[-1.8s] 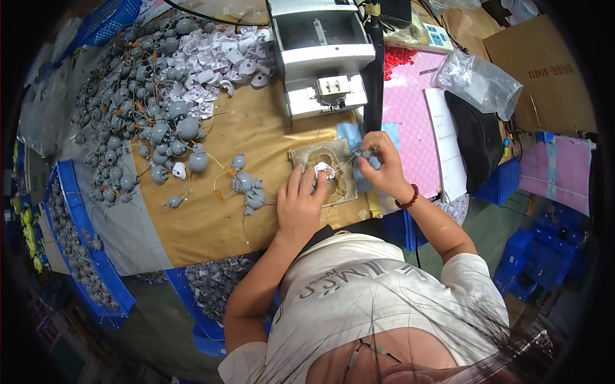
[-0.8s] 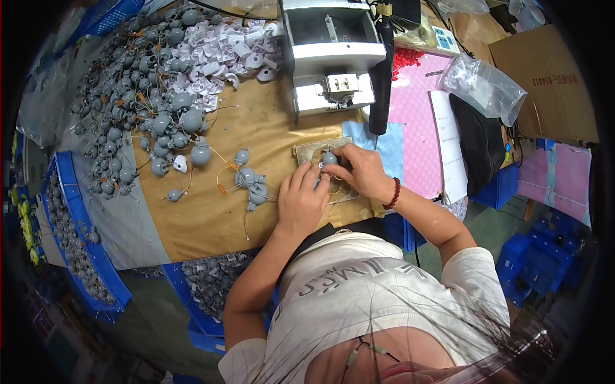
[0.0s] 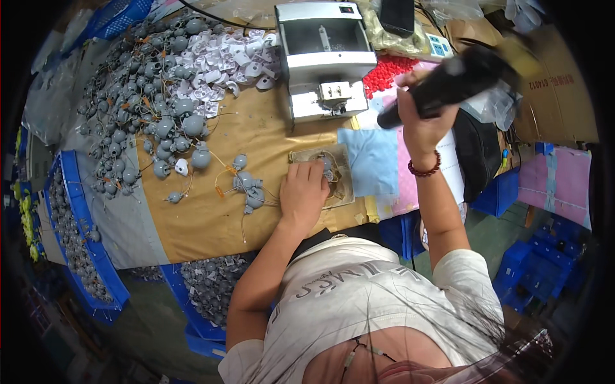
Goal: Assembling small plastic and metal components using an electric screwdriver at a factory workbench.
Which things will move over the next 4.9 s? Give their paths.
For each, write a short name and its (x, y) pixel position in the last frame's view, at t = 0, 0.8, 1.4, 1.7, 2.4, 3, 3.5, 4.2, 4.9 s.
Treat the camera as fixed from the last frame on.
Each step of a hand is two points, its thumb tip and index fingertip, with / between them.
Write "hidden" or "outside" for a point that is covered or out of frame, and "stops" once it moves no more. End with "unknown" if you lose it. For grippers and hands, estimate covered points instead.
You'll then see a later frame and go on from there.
black electric screwdriver: (447, 84) (381, 109) (391, 181) (391, 184) (374, 84) stops
grey plastic ball pair on cord: (327, 167) (327, 165) (327, 168) (328, 164) (328, 168) (299, 162) (244, 174) stops
small white plastic plate: (181, 167) (181, 167) (181, 167) (181, 167) (181, 167) (181, 167) (181, 167) (181, 167) (169, 179)
left hand: (321, 182)/(321, 165) (323, 181)/(321, 164) (323, 181)/(323, 165) (324, 182)/(324, 164) (324, 185)/(322, 170) (299, 178)/(288, 163) (210, 193)/(202, 187) (199, 208)/(193, 206) (179, 176)/(167, 173)
right hand: (389, 84)/(419, 55) (327, 146)/(336, 87) (333, 188)/(339, 168) (332, 189)/(343, 171) (340, 160)/(340, 143) (321, 131)/(310, 130) (395, 92)/(394, 83) (400, 96)/(398, 90) (363, 156)/(358, 150)

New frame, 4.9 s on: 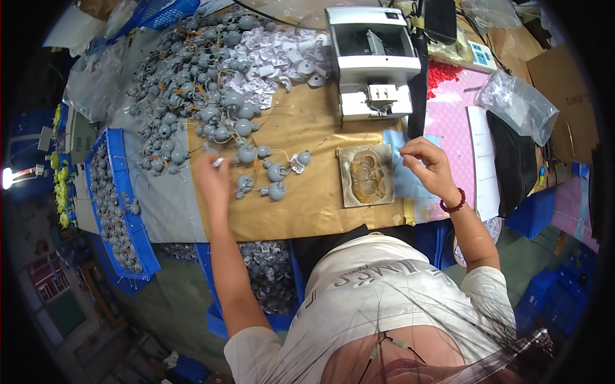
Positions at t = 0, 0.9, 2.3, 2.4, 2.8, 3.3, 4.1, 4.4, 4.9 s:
grey plastic ball pair on cord: hidden (344, 155) (356, 200) (351, 207) (357, 201) (403, 164) (405, 165) (390, 157) (375, 171)
small white plastic plate: (218, 162) (367, 169) stops
left hand: (227, 161)/(217, 156) (366, 185)/(366, 176) (359, 181)/(362, 183) (355, 192)/(358, 193) (364, 200)/(357, 193) (360, 201)/(356, 172) (356, 195)/(366, 175) stops
right hand: (405, 158)/(401, 152) (386, 179)/(390, 175) (389, 187)/(377, 166) (385, 190)/(378, 178) (376, 187)/(366, 174) (377, 192)/(376, 185) (404, 169)/(401, 159) (388, 162)/(391, 156) (377, 182)/(372, 166)

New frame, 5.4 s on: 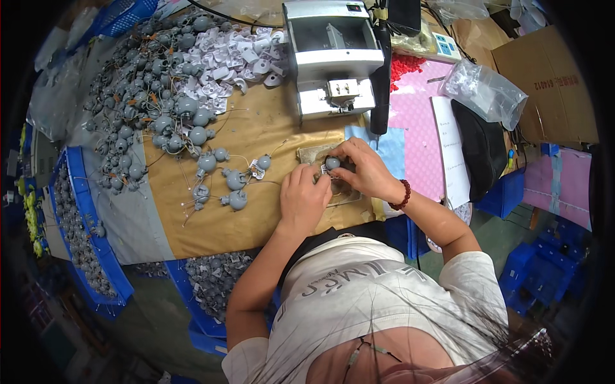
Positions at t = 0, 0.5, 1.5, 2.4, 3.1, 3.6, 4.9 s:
black electric screwdriver: (381, 84) (381, 84) (444, 45) (387, 123) (399, 189) (414, 101) (384, 90)
grey plastic ball pair on cord: (332, 163) (332, 164) (334, 164) (331, 169) (333, 162) (331, 162) (268, 199)
small white plastic plate: (324, 170) hidden hidden hidden hidden hidden (276, 192)
left hand: (326, 188)/(325, 180) (329, 180)/(328, 160) (330, 179)/(329, 164) (329, 178)/(328, 161) (331, 180)/(332, 163) (330, 177)/(325, 159) (233, 158)/(228, 151)
right hand: (335, 173)/(334, 155) (336, 171)/(335, 151) (368, 59)/(391, 19) (333, 156)/(345, 100) (344, 186)/(351, 159) (365, 126)/(379, 96) (396, 111)/(392, 106)

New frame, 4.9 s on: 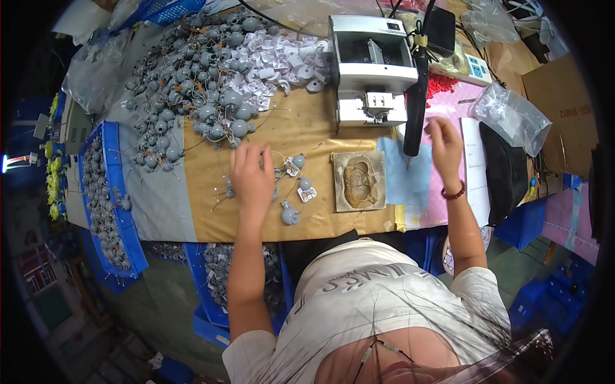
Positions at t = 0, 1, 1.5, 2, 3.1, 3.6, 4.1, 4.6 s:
grey plastic ball pair on cord: (269, 192) (269, 192) (269, 192) (267, 183) (344, 204) (350, 202) (348, 202) (398, 171)
small white plastic plate: hidden (327, 185) (361, 180) (355, 176) stops
left hand: (271, 151)/(267, 145) (319, 208)/(329, 193) (357, 193)/(360, 174) (286, 186)/(280, 175) (356, 204)/(354, 195) (349, 209)/(353, 200) (346, 211)/(352, 203) (350, 201)/(357, 180)
right hand: (427, 128)/(424, 123) (425, 123)/(422, 117) (415, 135)/(416, 127) (356, 184)/(364, 179) (375, 190)/(369, 181) (366, 195)/(360, 182) (369, 196)/(368, 189) (394, 185)/(384, 166)

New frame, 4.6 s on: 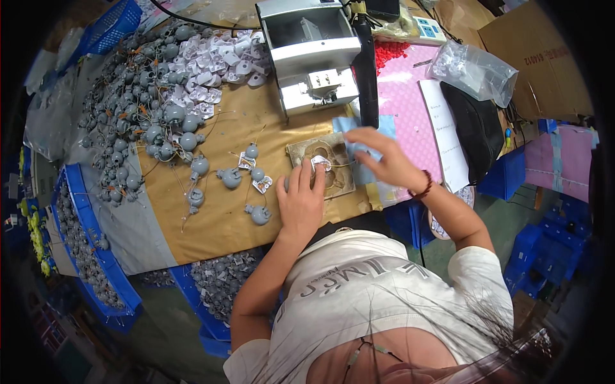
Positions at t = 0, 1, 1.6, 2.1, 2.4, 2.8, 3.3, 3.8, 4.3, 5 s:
black electric screwdriver: (366, 81) (366, 81) (366, 81) (445, 61) (340, 24) (362, 89) (371, 119) (388, 159) (381, 133) (363, 71)
grey plastic ball pair on cord: (357, 150) (326, 159) stops
left hand: (316, 191)/(318, 168) (314, 188)/(318, 170) (318, 171)/(317, 155) (319, 171)/(317, 156) (321, 172)/(319, 155) (320, 172)/(317, 156) (320, 173)/(317, 157) (322, 173)/(321, 156) (321, 170)/(316, 153) (321, 174)/(316, 158)
right hand: (358, 165)/(343, 148) (332, 169)/(319, 148) (346, 121)/(358, 92) (377, 62)/(399, 27) (301, 44)/(316, 26) (318, 130)/(317, 77) (322, 153)/(322, 102) (328, 169)/(331, 154) (333, 155)/(334, 138) (319, 140)/(318, 141)

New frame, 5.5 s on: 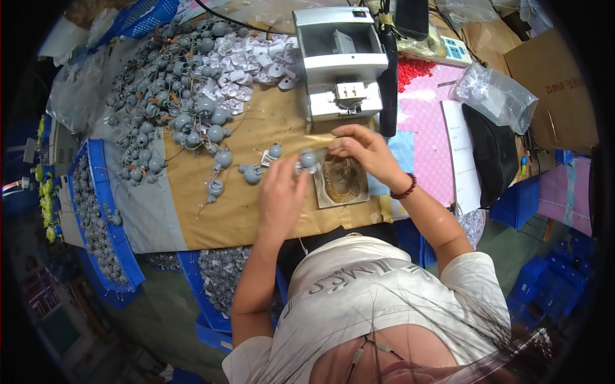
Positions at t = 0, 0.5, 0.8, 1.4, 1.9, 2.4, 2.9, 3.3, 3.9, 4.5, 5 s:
grey plastic ball pair on cord: (307, 160) (256, 237) (223, 267) hidden hidden hidden hidden hidden hidden hidden hidden
grey plastic ball pair on cord: (215, 188) (215, 188) (215, 188) (215, 188) (201, 243) (223, 207) (218, 185) (230, 182) stops
small white plastic plate: (309, 168) (264, 247) (234, 277) hidden hidden hidden hidden hidden hidden hidden hidden
small white plastic plate: hidden hidden hidden hidden hidden hidden hidden hidden (324, 174) (342, 178) (343, 175)
left hand: (306, 179)/(298, 160) (259, 254)/(259, 239) (228, 278)/(229, 273) (235, 294)/(229, 284) (218, 256)/(205, 252) (228, 204)/(212, 191) (223, 195)/(208, 179) (223, 150)/(220, 133) (312, 179)/(319, 162) (340, 181)/(345, 171) (341, 185)/(342, 169)
right hand: (343, 140)/(333, 134) (409, 94)/(409, 88) (400, 103)/(396, 90) (406, 98)/(399, 87) (417, 92)/(415, 87) (409, 104)/(406, 98) (406, 108)/(403, 102) (405, 113)/(401, 105) (391, 130)/(390, 125) (365, 153)/(365, 148) (353, 171)/(358, 166)

